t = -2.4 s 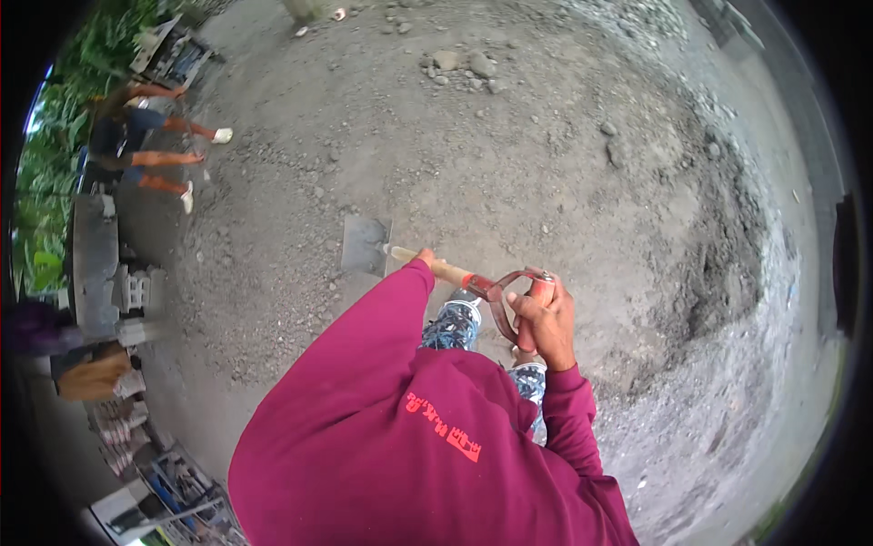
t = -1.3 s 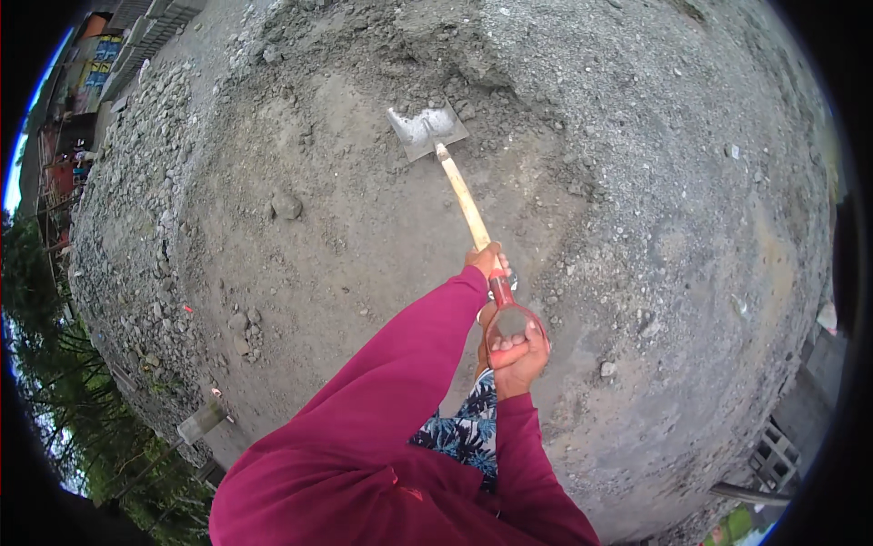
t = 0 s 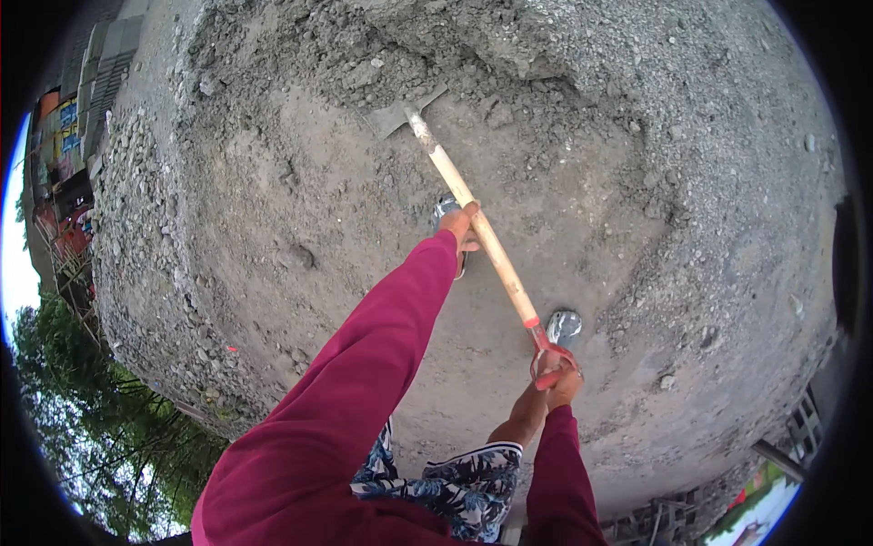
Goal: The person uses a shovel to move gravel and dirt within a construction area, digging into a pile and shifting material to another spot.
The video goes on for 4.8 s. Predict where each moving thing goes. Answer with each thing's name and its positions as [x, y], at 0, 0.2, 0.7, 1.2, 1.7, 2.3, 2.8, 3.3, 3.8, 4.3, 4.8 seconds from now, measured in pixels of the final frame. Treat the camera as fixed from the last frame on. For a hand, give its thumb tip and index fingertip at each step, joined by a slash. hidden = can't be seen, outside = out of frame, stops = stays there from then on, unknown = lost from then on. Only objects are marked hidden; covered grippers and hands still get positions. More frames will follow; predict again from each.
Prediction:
wooden shovel with red D-grip: [471, 212] [465, 212] [498, 326] [521, 457] [411, 531] [410, 508] [438, 464] [338, 293] [273, 101] [346, 103] [334, 137]
left hand: [473, 202]/[475, 212] [457, 166]/[458, 170] [491, 284]/[491, 285] [528, 437]/[533, 433] [409, 513]/[412, 509] [424, 465]/[432, 459] [499, 443]/[498, 436] [431, 315]/[434, 315] [360, 117]/[365, 122] [339, 77]/[352, 92] [332, 100]/[336, 105]
right hand: [562, 357]/[562, 355] [571, 354]/[567, 355] [613, 450]/[611, 447] [679, 543]/[676, 543] [406, 545]/[403, 539] outside outside [460, 455]/[453, 459] [355, 197]/[359, 199] [484, 264]/[478, 266] [519, 339]/[514, 343]

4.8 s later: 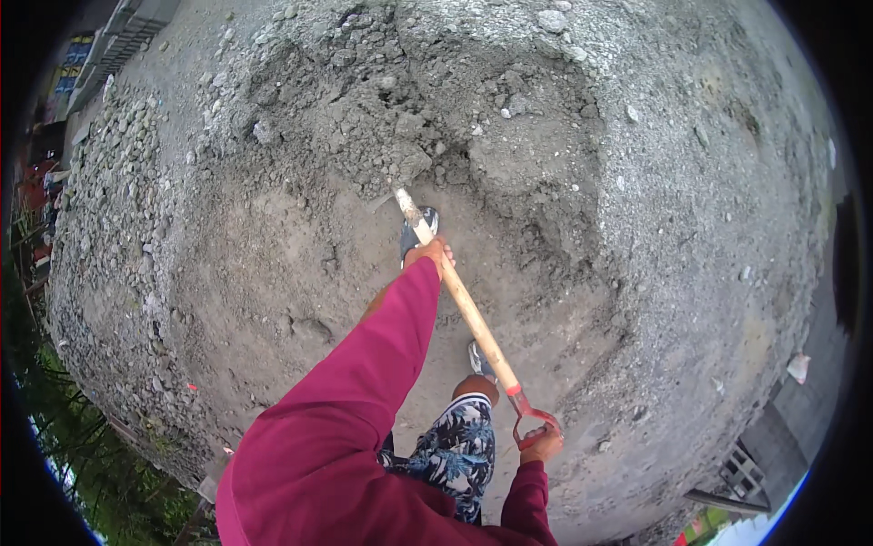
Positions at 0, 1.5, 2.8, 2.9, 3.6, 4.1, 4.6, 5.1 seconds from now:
wooden shovel with red D-grip: [447, 273] outside [382, 318] [379, 306] [346, 146] [382, 167] [389, 202] [450, 356]
left hand: [446, 236]/[445, 240] outside [440, 350]/[439, 351] [433, 337]/[433, 337] [413, 175]/[416, 180] [373, 144]/[381, 160] [379, 173]/[379, 177] [435, 326]/[441, 331]
right hand: [548, 424]/[546, 427] outside [458, 447]/[452, 445] [447, 420]/[442, 416] [434, 210]/[433, 210] [509, 279]/[506, 279] [541, 343]/[536, 340] [646, 489]/[640, 481]

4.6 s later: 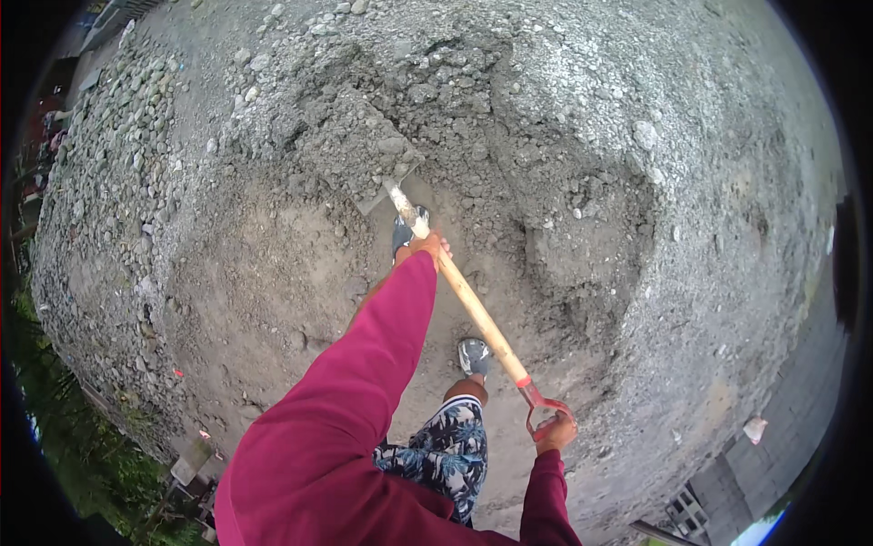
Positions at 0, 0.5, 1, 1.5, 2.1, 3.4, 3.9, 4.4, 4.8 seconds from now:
wooden shovel with red D-grip: [449, 269] [496, 424] [412, 499] outside [378, 535] [386, 356] [385, 229] [401, 227] [417, 283]
left hand: [439, 232]/[437, 235] [489, 402]/[492, 404] [400, 489]/[406, 485] outside [408, 502]/[414, 493] [435, 374]/[434, 375] [445, 259]/[452, 264] [392, 202]/[392, 208] [407, 250]/[408, 253]
right hand: [560, 412]/[556, 409] [615, 520]/[611, 514] [563, 542]/[560, 535] outside outside [463, 472]/[456, 470] [522, 313]/[522, 309] [535, 331]/[531, 334] [572, 394]/[568, 392]

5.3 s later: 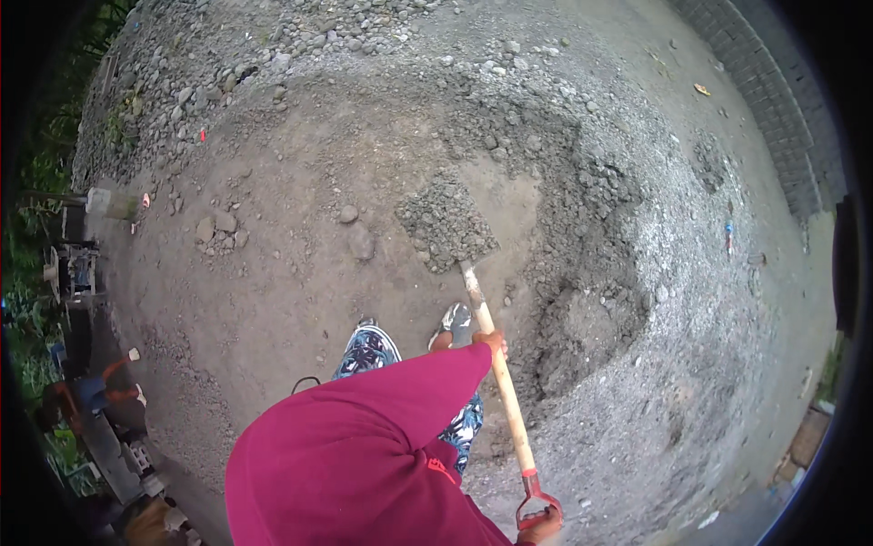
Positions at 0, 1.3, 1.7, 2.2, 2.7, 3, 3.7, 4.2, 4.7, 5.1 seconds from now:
wooden shovel with red D-grip: [494, 345] [253, 385] [379, 369] [525, 262] [556, 217] [565, 194] [533, 211] [526, 267] [488, 383] [292, 384]
left hand: [502, 330]/[500, 336] [283, 362]/[293, 364] [406, 383]/[405, 384] [518, 298]/[512, 300] [543, 268]/[539, 271] [557, 242]/[551, 247] [539, 197]/[536, 199] [535, 248]/[531, 252] [492, 359]/[492, 365] [285, 366]/[289, 369]
right hand: [552, 505]/[546, 500] [239, 422]/[249, 409] [371, 510]/[379, 499] [513, 361]/[507, 362] [567, 304]/[559, 304] [579, 277]/[575, 277] [544, 322]/[543, 319] [532, 422]/[530, 417] [573, 522]/[569, 513] [446, 423]/[441, 426]

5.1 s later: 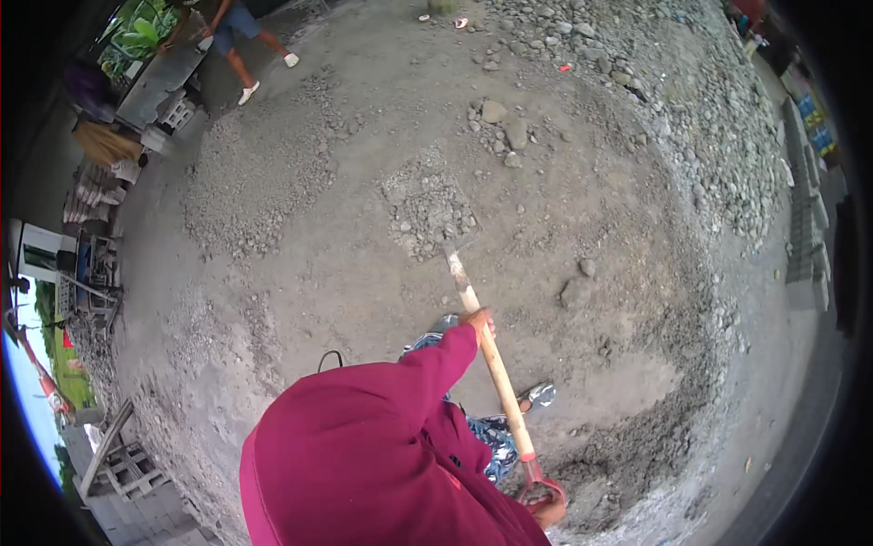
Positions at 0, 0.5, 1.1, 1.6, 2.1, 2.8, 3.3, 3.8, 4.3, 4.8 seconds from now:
wooden shovel with red D-grip: [482, 330] [294, 201] [583, 403] [613, 437] [677, 405] [668, 397] [655, 390] [649, 421] [603, 454] [385, 212]
left hand: [489, 310]/[487, 315] [309, 192]/[312, 198] [563, 429]/[557, 429] [582, 448]/[577, 447] [645, 423]/[641, 421] [655, 418]/[642, 418] [656, 382]/[653, 381] [654, 409]/[651, 409] [607, 441]/[602, 443] [379, 193]/[382, 200]
right hand: [555, 486]/[550, 484] [319, 249]/[342, 223] [529, 520]/[536, 513] [578, 516]/[576, 516] [645, 466]/[644, 464] [634, 468]/[631, 466] [619, 474]/[618, 472] [588, 526]/[588, 522] outside [526, 304]/[525, 299]

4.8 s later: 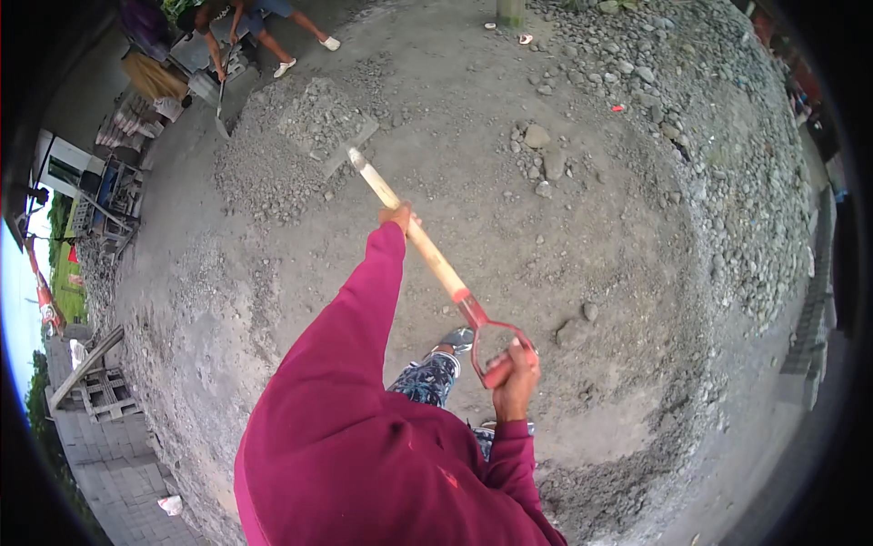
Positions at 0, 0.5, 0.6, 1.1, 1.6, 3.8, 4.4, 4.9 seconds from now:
wooden shovel with red D-grip: [406, 224] [470, 309] [519, 356] [627, 507] [689, 492] [738, 471] [772, 443] [793, 414]
left hand: [406, 201]/[407, 207] [482, 301]/[479, 304] [526, 344]/[523, 349] [608, 501]/[602, 496] [663, 501]/[656, 499] [684, 327]/[679, 327] [702, 298]/[697, 298] [727, 283]/[723, 281]
right hand: [513, 345]/[514, 340] [547, 384]/[557, 365] [581, 441]/[595, 418] outside [655, 520]/[667, 523] [752, 497]/[744, 502] [784, 447]/[777, 456] [797, 412]/[792, 421]

